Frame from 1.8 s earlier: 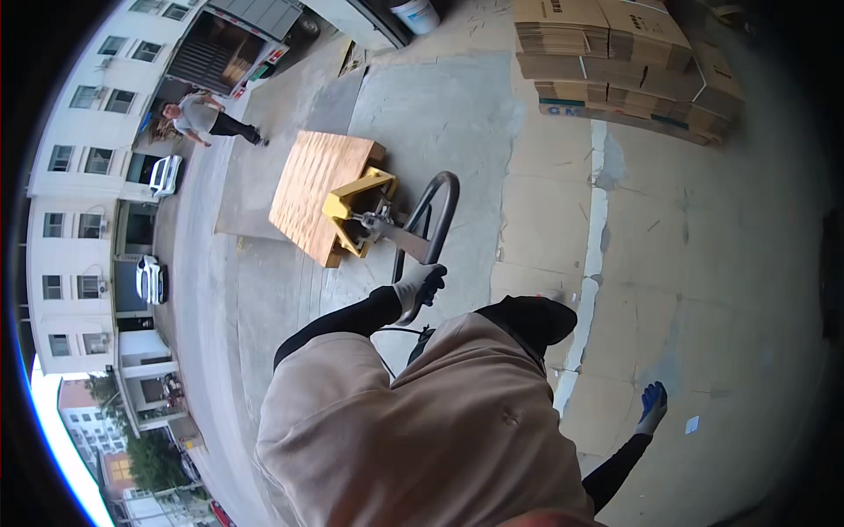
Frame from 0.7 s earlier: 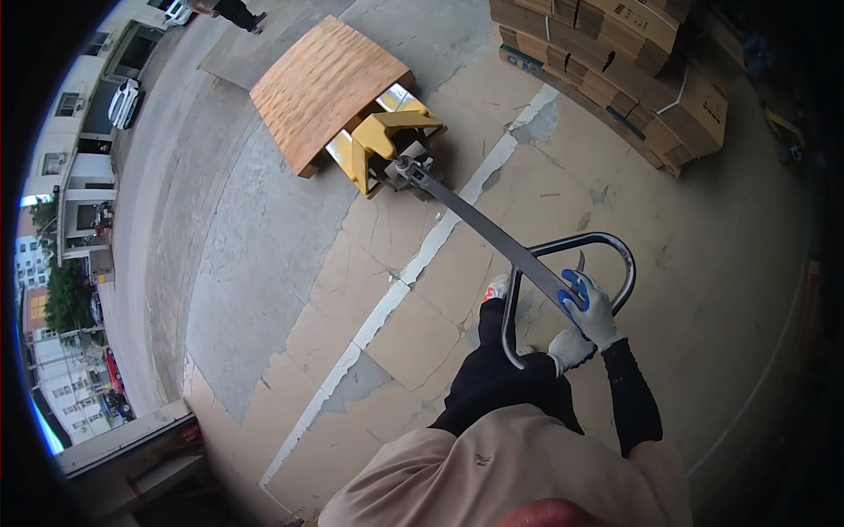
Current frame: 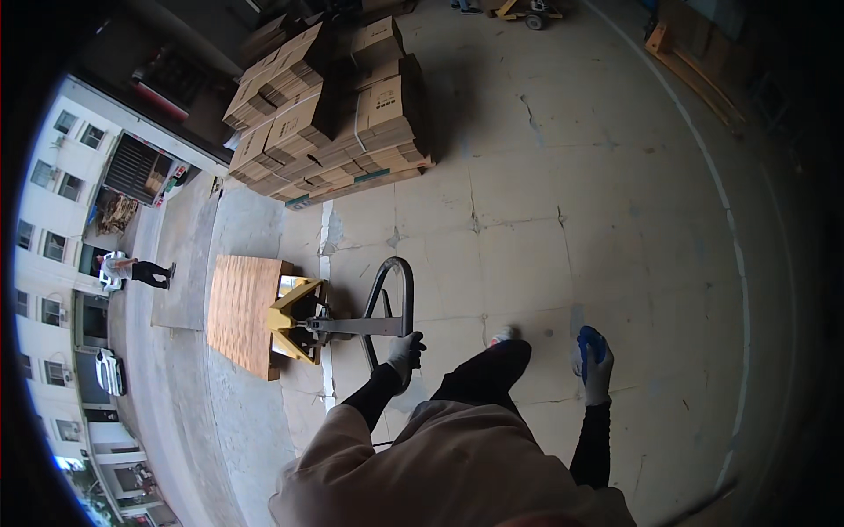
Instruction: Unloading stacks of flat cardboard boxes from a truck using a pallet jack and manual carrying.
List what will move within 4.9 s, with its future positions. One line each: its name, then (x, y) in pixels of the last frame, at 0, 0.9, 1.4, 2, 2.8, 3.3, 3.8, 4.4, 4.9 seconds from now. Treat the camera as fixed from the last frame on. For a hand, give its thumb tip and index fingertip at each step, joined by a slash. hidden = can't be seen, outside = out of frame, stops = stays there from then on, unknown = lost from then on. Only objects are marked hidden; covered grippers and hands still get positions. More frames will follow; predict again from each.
yellow pallet jack: (303, 323) (595, 292) (695, 238) (743, 202) (783, 154) (791, 156) (803, 173) (818, 194) hidden
plywood-topped wooden pallet: (244, 312) (566, 288) (694, 222) (751, 193) (790, 148) (799, 155) (812, 179) hidden hidden
left hand: (418, 334)/(421, 339) (628, 294)/(629, 305) (711, 236)/(711, 243) (738, 179)/(737, 183) (787, 157)/(787, 164) (799, 167)/(800, 171) (813, 195)/(814, 197) unknown
right hand: (587, 341)/(588, 330) (738, 301)/(736, 297) (774, 246)/(772, 242) (778, 201)/(775, 199) (778, 129)/(774, 120) (787, 141)/(784, 137) (803, 154)/(802, 153) unknown

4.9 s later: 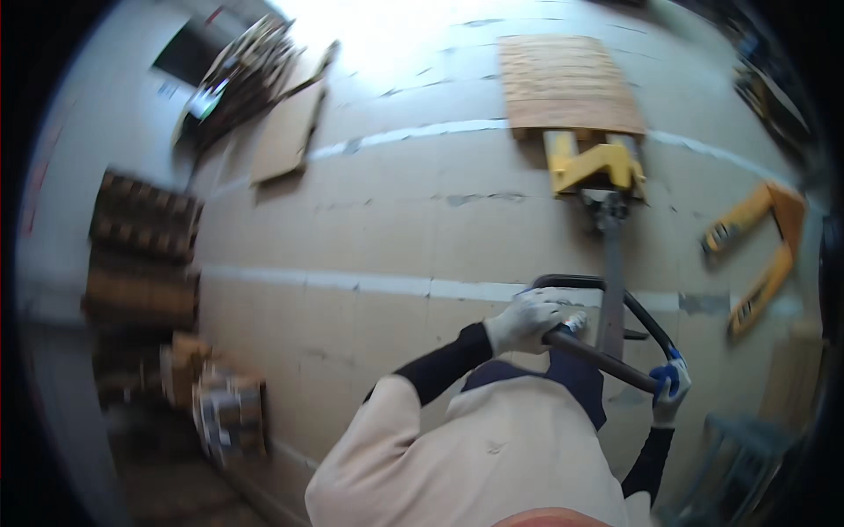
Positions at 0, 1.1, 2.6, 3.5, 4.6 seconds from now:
yellow pallet jack: (603, 182) (636, 378) (486, 105) (505, 18) outside
plywood-topped wooden pallet: (567, 83) (663, 229) (507, 38) outside outside
left hand: (554, 338)/(554, 327) (561, 306)/(549, 298) (448, 70)/(438, 59) outside outside
right hand: (667, 369)/(661, 378) (708, 333)/(736, 319) (596, 48)/(596, 39) (610, 1)/(616, 0) outside

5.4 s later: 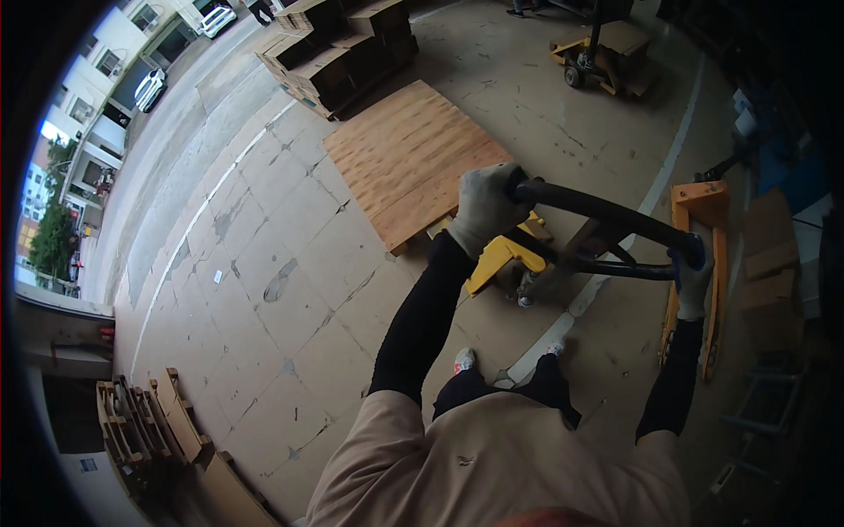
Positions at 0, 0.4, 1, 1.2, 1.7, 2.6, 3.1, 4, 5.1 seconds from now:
yellow pallet jack: (517, 257) (602, 216) (609, 281) (608, 288) (638, 291) (639, 331) (638, 326) (647, 329) (646, 327)
plywood-topped wooden pallet: (415, 161) (435, 148) (444, 171) stops
left hand: (527, 195)/(521, 186) (526, 215)/(513, 223) (535, 208)/(515, 210) (547, 216)/(526, 223) (610, 309)/(607, 310) (639, 405)/(639, 407) (639, 400)/(637, 407) (642, 397)/(639, 405) (648, 387)/(646, 395)
right hand: (676, 244)/(679, 238) (659, 241)/(662, 224) (642, 165)/(648, 162) (641, 164)/(648, 162) (687, 223)/(689, 214) (712, 305)/(712, 300) (713, 305)/(713, 302) (712, 306)/(714, 301) (716, 290)/(715, 288)

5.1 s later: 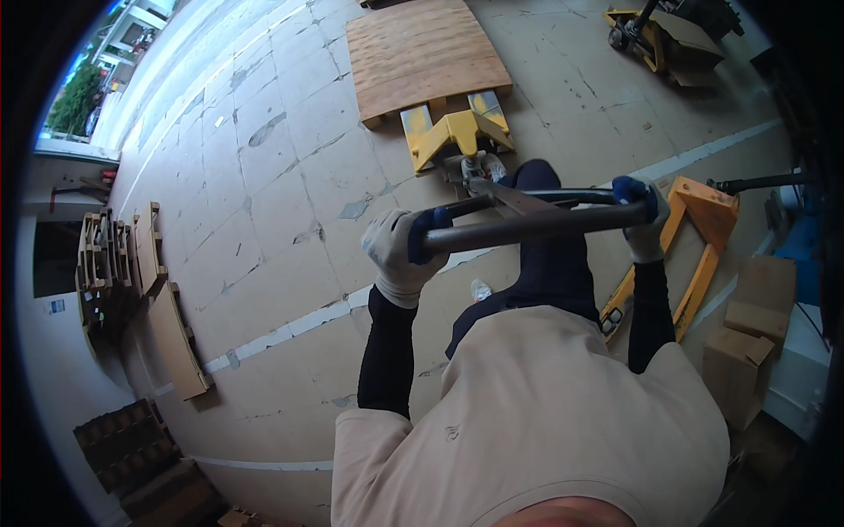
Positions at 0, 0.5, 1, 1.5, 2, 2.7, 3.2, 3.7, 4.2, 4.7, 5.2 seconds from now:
yellow pallet jack: (462, 145) (470, 143) (457, 140) (453, 144) (449, 151) (455, 154) (474, 191) (503, 269) (506, 347) (473, 487) outside
left hand: (439, 213)/(429, 219) (438, 208)/(429, 213) (443, 233)/(435, 221) (442, 228)/(434, 214) (441, 232)/(432, 217) (434, 248)/(427, 235) (465, 301)/(453, 289) (486, 342)/(467, 330) (486, 420)/(478, 411) (490, 513)/(487, 507) outside
right hand: (624, 187)/(622, 183) (620, 186)/(622, 179) (618, 194)/(618, 190) (606, 191)/(626, 172) (614, 193)/(617, 184) (608, 211)/(614, 206) (604, 269)/(611, 244) (550, 339)/(559, 322) (541, 409)/(549, 399) (535, 514)/(540, 508) outside

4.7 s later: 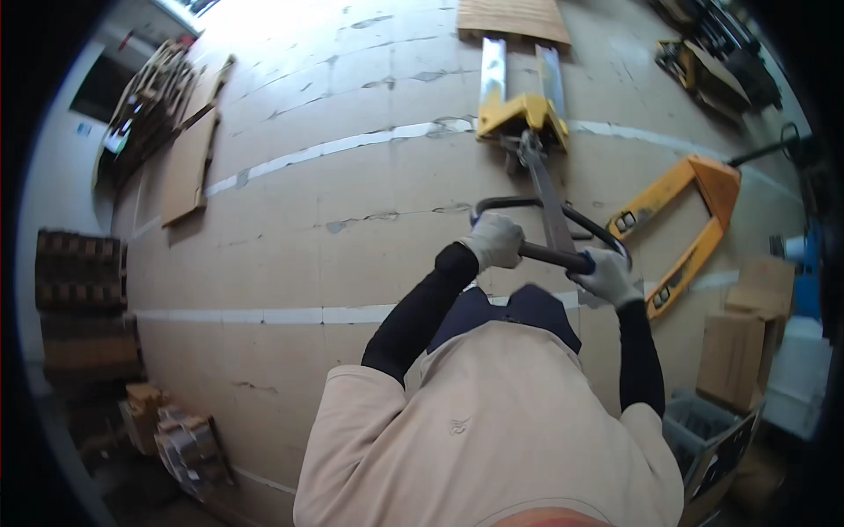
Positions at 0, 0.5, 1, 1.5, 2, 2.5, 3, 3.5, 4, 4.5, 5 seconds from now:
yellow pallet jack: (525, 129) (457, 325) (457, 501) outside outside outside outside outside outside outside outside
left hand: (515, 255)/(511, 248) (528, 373)/(515, 359) (463, 526)/outside outside outside outside outside outside outside outside outside
right hand: (577, 272)/(584, 260) (631, 362)/(643, 347) (563, 513)/(580, 515) outside outside outside outside outside outside outside outside

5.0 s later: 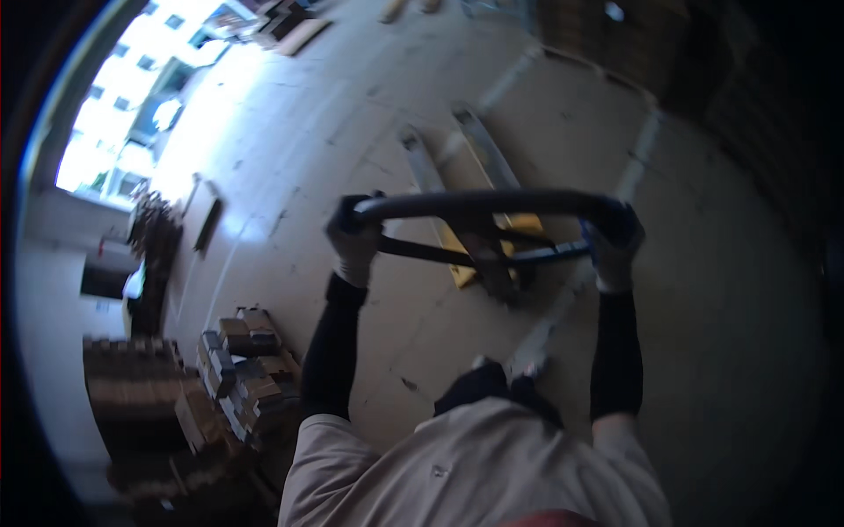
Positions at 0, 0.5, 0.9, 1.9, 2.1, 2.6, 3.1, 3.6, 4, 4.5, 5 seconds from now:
yellow pallet jack: (491, 237) (452, 296) (444, 280) (553, 112) (560, 79) (572, 30) outside outside outside outside outside
left hand: (375, 201)/(370, 200) (391, 189)/(384, 180) (418, 151)/(410, 142) (489, 20)/(484, 21) (495, 4)/(491, 5) outside outside outside outside outside outside
right hand: (580, 221)/(596, 199) (608, 299)/(629, 287) (598, 288)/(618, 285) (634, 62)/(642, 59) (630, 43)/(638, 39) outside outside outside outside outside outside

